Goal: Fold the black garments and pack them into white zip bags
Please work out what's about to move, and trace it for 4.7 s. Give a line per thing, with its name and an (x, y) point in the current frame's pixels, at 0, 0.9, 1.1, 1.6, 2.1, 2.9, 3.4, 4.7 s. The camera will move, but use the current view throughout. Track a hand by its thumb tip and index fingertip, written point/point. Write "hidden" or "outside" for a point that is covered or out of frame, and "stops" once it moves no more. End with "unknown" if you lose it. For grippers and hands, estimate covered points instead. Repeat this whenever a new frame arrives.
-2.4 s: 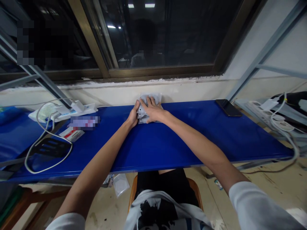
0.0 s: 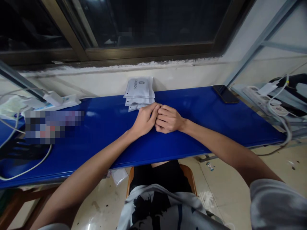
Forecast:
white ROCKBROS zip bag: (140, 88) (140, 88) (140, 88) (140, 88) (140, 88) (138, 88) (167, 114) (141, 111)
left hand: (160, 106)/(164, 111) (152, 110)/(151, 111) (153, 111)/(154, 109) (153, 109)/(155, 108) (153, 109)/(154, 108) (135, 95)/(138, 90) (153, 105)/(157, 103) (128, 88)/(127, 96)
right hand: (155, 122)/(157, 125) (160, 108)/(164, 112) (159, 110)/(157, 110) (163, 104)/(161, 105) (163, 103)/(162, 105) (160, 98)/(163, 104) (162, 96)/(163, 104) (156, 105)/(164, 111)

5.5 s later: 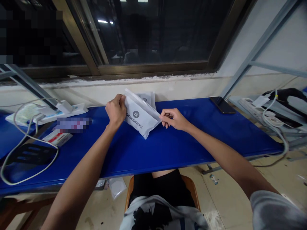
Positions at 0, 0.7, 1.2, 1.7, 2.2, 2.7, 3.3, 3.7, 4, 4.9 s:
white ROCKBROS zip bag: (140, 115) (148, 133) (142, 134) (139, 143) (136, 145) stops
white ROCKBROS zip bag: (146, 98) (146, 98) (146, 98) (146, 98) (146, 98) (146, 98) (146, 98) (146, 98) (146, 98) (139, 103)
black fabric garment: hidden hidden (169, 102) (166, 101) (167, 110) (206, 96) (201, 76) (180, 136) stops
left hand: (123, 97)/(125, 101) (146, 110)/(147, 113) (143, 108)/(143, 109) (146, 146)/(149, 133) (166, 93)/(168, 92) (134, 40)/(131, 43) (159, 77)/(154, 68) (146, 92)/(146, 86) (142, 103)/(136, 98) (142, 104)/(138, 105)
right hand: (159, 116)/(163, 121) (157, 132)/(154, 131) (179, 97)/(180, 101) (179, 96)/(179, 92) (173, 101)/(168, 100) (215, 65)/(215, 66) (251, 52)/(253, 43) (232, 79)/(213, 75) (169, 105)/(167, 101) (146, 103)/(150, 100)

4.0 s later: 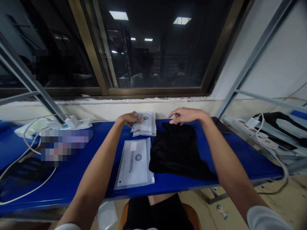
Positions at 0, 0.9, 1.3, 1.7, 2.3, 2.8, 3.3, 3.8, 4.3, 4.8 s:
white ROCKBROS zip bag: (144, 121) (142, 122) (141, 123) (146, 112) (153, 119) (140, 109) (144, 110) (142, 117) (139, 167) (140, 160)
black fabric garment: hidden hidden hidden hidden hidden hidden hidden (164, 84) (190, 74) (189, 74)
left hand: (145, 121)/(139, 116) (145, 123)/(141, 123) (142, 124)/(137, 123) (143, 95)/(139, 91) (151, 91)/(150, 95) (127, 77)/(127, 82) (132, 80)/(134, 83) (136, 82)/(136, 85) (141, 152)/(143, 141) (147, 179)/(150, 158)
right hand: (169, 125)/(167, 120) (148, 122)/(152, 118) (147, 125)/(150, 124) (150, 105)/(156, 107) (154, 97)/(159, 107) (154, 99)/(148, 99) (153, 105)/(149, 103) (176, 80)/(171, 92) (202, 70)/(197, 88) (201, 70)/(201, 89)

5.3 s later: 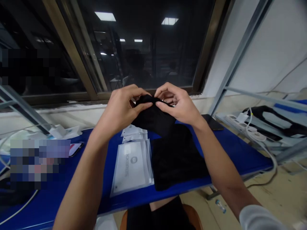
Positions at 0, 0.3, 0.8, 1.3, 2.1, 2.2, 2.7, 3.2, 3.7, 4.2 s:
white ROCKBROS zip bag: (133, 131) (133, 131) (133, 131) (133, 131) (133, 131) (133, 131) (133, 131) (133, 131) (133, 125) (152, 108)
black fabric garment: (154, 116) (150, 106) (154, 116) (161, 116) (180, 142) (174, 166) (178, 160) (179, 158) (181, 160) (181, 160)
left hand: (153, 103)/(154, 96) (146, 89)/(142, 91) (120, 64)/(117, 76) (132, 87)/(121, 96) (141, 145)/(149, 128) (141, 142)/(150, 124) (158, 133)/(158, 133) (158, 125)/(159, 120) (132, 124)/(125, 121) (151, 107)/(144, 96)
right hand: (155, 105)/(154, 98) (154, 113)/(154, 108) (166, 103)/(177, 104) (192, 83)/(194, 82) (231, 109)/(224, 109) (235, 106)/(223, 107) (178, 129)/(178, 127) (181, 120)/(182, 117) (178, 112)/(177, 110) (168, 99)/(169, 93)

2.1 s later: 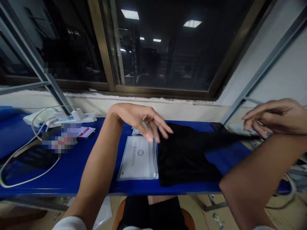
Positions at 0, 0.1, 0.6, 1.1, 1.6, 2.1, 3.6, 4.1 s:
white ROCKBROS zip bag: (138, 130) (138, 130) (138, 130) (138, 130) (151, 119) (186, 102) (177, 103) (179, 114)
black fabric garment: (197, 139) (188, 160) (184, 160) (186, 158) (189, 160) stops
left hand: (158, 136)/(166, 122) (159, 133)/(168, 119) (166, 131)/(166, 131) (167, 124)/(169, 119) (142, 118)/(136, 114) (169, 103)/(163, 92) (146, 68)/(143, 73) (177, 87)/(172, 89)
right hand: (253, 117)/(244, 117) (259, 114)/(244, 115) (187, 130)/(188, 129) (192, 122)/(193, 120) (192, 113)/(190, 111) (187, 98)/(188, 92) (191, 103)/(188, 102) unknown

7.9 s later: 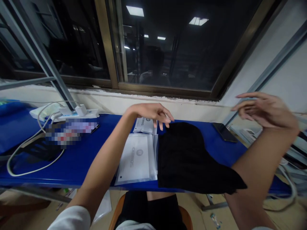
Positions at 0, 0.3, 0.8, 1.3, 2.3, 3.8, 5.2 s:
white ROCKBROS zip bag: (145, 125) (145, 125) (145, 125) (146, 122) (182, 97) (174, 113) (164, 99)
left hand: (171, 126)/(174, 124) (165, 142)/(165, 137) (158, 130)/(160, 130) (145, 122)/(142, 118) (168, 99)/(163, 81) (170, 79)/(167, 84) (157, 66)/(150, 68)
right hand: (249, 102)/(236, 100) (207, 115)/(202, 112) unknown

